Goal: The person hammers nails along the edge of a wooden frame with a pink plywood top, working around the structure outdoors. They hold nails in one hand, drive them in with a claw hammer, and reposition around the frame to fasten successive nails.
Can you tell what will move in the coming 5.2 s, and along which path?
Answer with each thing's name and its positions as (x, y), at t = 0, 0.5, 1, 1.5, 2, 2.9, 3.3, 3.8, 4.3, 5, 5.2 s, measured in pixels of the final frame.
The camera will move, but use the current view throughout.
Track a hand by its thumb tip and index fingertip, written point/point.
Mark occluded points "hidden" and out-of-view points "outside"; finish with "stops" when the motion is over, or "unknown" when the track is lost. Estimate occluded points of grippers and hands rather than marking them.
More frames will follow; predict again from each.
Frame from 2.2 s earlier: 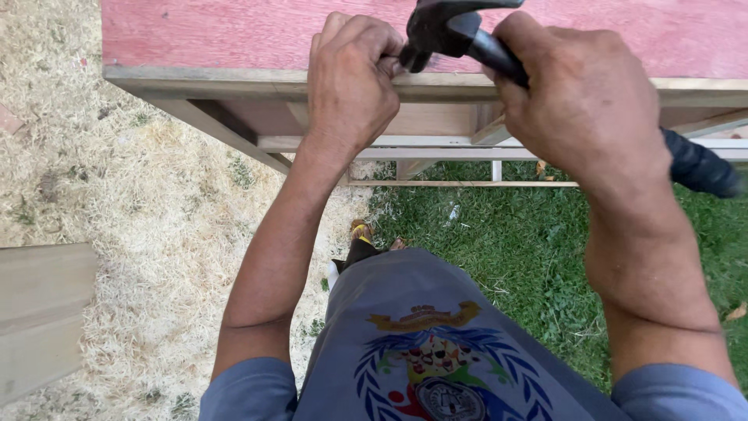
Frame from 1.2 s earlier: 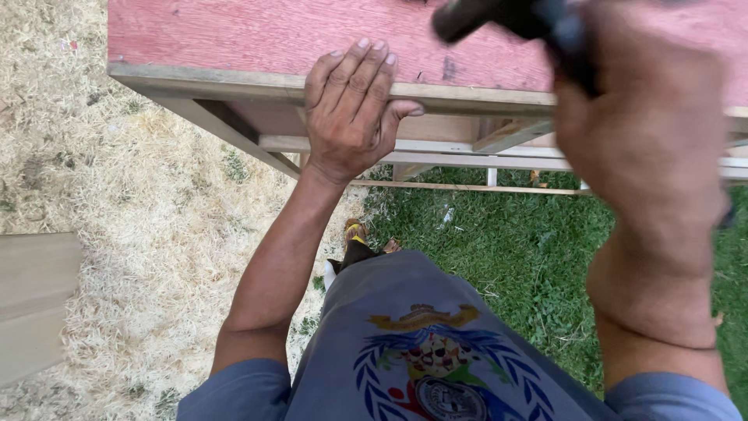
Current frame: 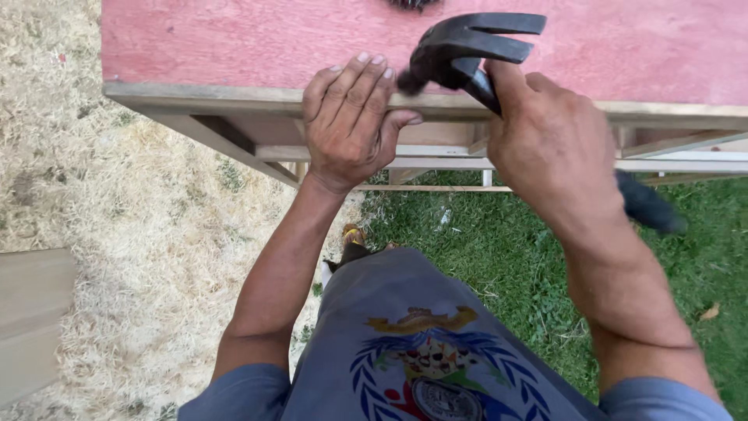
black claw hammer: (491, 94) (507, 93) (632, 78) (643, 37) (634, 43) outside outside hidden hidden (667, 68) (581, 91)
small steel nail: hidden hidden hidden outside (493, 46) (498, 84) (498, 85) (499, 89) (499, 89) hidden hidden
left hand: (415, 110)/(392, 74) (413, 100)/(391, 70) outside outside (472, 42)/(478, 39) (488, 87)/(490, 84) (489, 86)/(489, 85) (489, 104)/(473, 73) (484, 112)/(472, 87) stops
right hand: (523, 96)/(518, 69) (517, 99)/(520, 72) (604, 6)/(611, 14) (615, 7)/(612, 10) (603, 27)/(601, 24) (683, 61)/(706, 40) (704, 41)/outside outside (676, 63)/(676, 51) (660, 68)/(657, 28) (614, 97)/(604, 70)

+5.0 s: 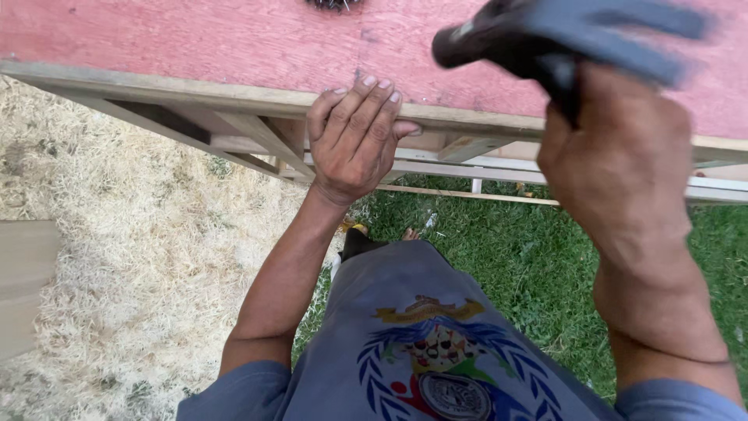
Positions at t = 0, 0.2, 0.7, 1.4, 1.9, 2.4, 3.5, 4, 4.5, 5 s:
black claw hammer: (567, 88) (501, 105) (544, 62) (588, 78) (588, 77) (649, 63) (661, 112) (665, 118) (649, 105) (712, 96)
small steel nail: hidden hidden hidden hidden hidden (461, 11) (507, 93) (505, 96) (508, 105) hidden
left hand: (412, 120)/(398, 94) (414, 119)/(398, 95) (344, 8)/outside outside outside (456, 13)/(469, 15) (497, 91)/(500, 97) (498, 90)/(498, 98) (495, 127)/(483, 95) (497, 125)/(487, 99)
right hand: (562, 87)/(555, 45) (534, 114)/(522, 85) (507, 74)/(513, 57) (554, 45)/(559, 46) (557, 42)/(562, 43) (610, 50)/(623, 48) (655, 97)/(686, 92) (651, 107)/(670, 89) (664, 118)/(674, 86) (686, 79)/(709, 49)

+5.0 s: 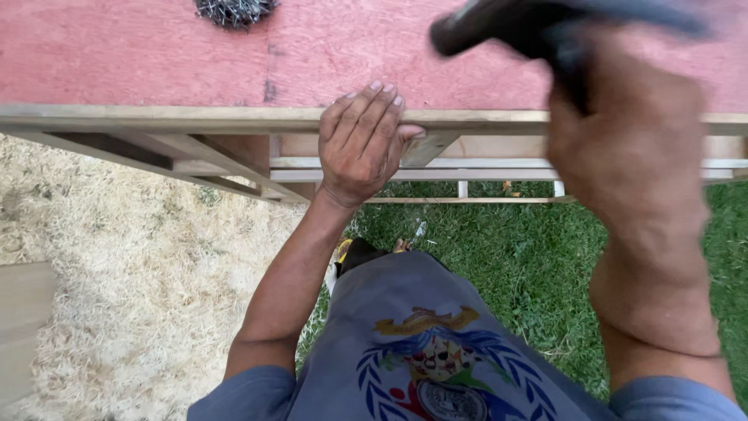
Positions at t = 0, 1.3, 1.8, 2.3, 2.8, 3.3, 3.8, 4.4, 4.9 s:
black claw hammer: (570, 70) (561, 75) (552, 88) (603, 81) (629, 69) (656, 86) (744, 78) (745, 72) outside
small steel nail: hidden hidden hidden hidden (463, 26) (503, 88) (503, 91) (503, 91) (508, 102)
left hand: (419, 123)/(403, 99) outside unknown
right hand: (545, 58)/(557, 28) (528, 33)/(540, 31) (531, 32)/(539, 40) (575, 38)/(585, 41) (591, 58)/(605, 41) (608, 93)/(649, 77) (692, 99)/(730, 57) (653, 82)/(665, 60) outside

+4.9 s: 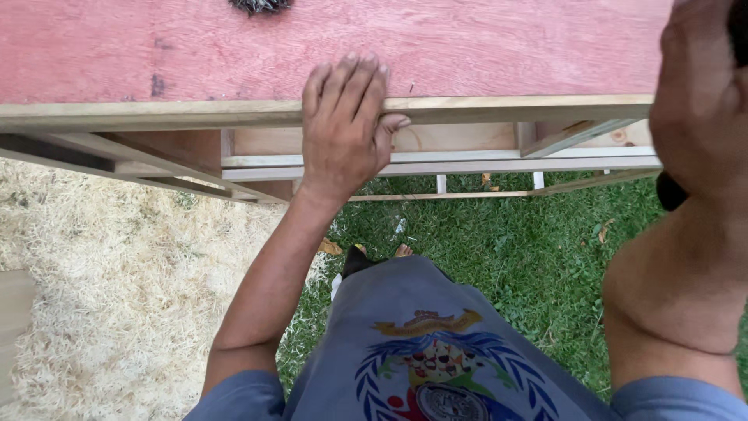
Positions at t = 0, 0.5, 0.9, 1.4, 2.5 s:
black claw hammer: (736, 47) (698, 181) (546, 49) (584, 47) (524, 126)
round clump of nails: (259, 3) (259, 3) (259, 3) (259, 3) (431, 8)
left hand: (405, 109)/(383, 69) (402, 111)/(387, 82) (401, 109)/(386, 83) (402, 110)/(387, 81) (434, 40)/outside
right hand: (630, 50)/(624, 47) (612, 68)/(630, 54) (544, 57)/(551, 26) (546, 52)/(550, 27) (509, 113)/(525, 114)

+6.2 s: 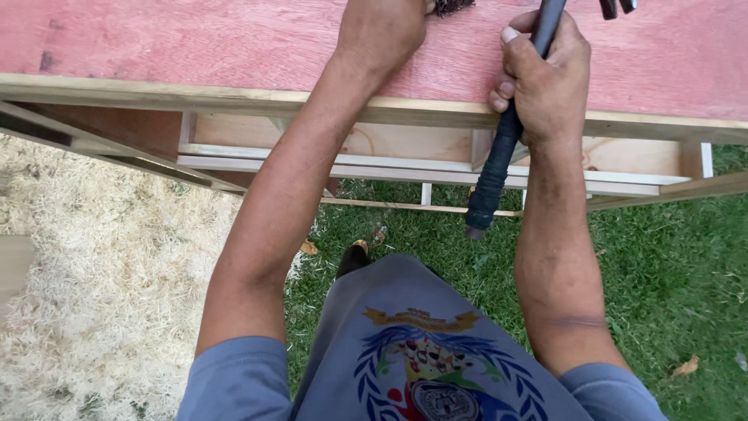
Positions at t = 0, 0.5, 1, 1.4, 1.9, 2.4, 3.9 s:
black claw hammer: (520, 94) (521, 96) (526, 74) (503, 65) (507, 50) (504, 37) (439, 74)
small steel nail: hidden hidden hidden (355, 64) (365, 81) (369, 82) hidden
right hand: (511, 32)/(520, 28) (512, 33)/(521, 31) (492, 36)/(505, 42) (463, 79)/(500, 58) (475, 60)/(486, 30) (452, 51)/(475, 44) (463, 65)/(456, 53)

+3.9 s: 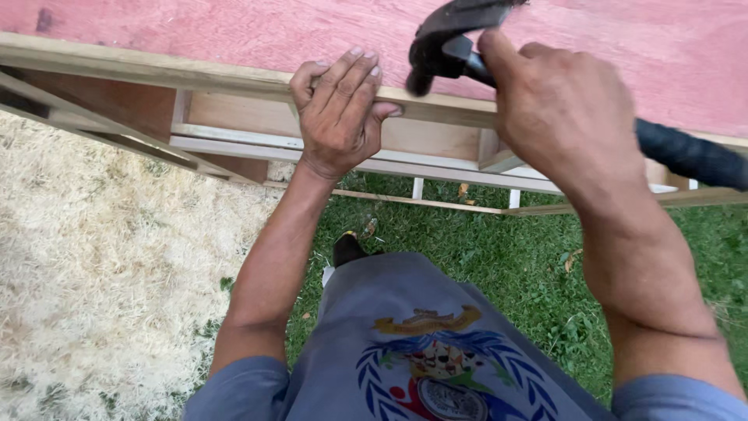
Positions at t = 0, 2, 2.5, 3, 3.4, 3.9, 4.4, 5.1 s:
black claw hammer: (491, 72) (633, 105) (628, 112) (631, 107) (638, 82) (604, 83) (588, 90) outside
right hand: (519, 66)/(513, 52) (623, 40)/(632, 49) (624, 42)/(631, 56) (625, 41)/(630, 51) (611, 77)/(635, 73) (590, 79)/(614, 77) (590, 95)/(605, 87) (656, 68)/(653, 68)

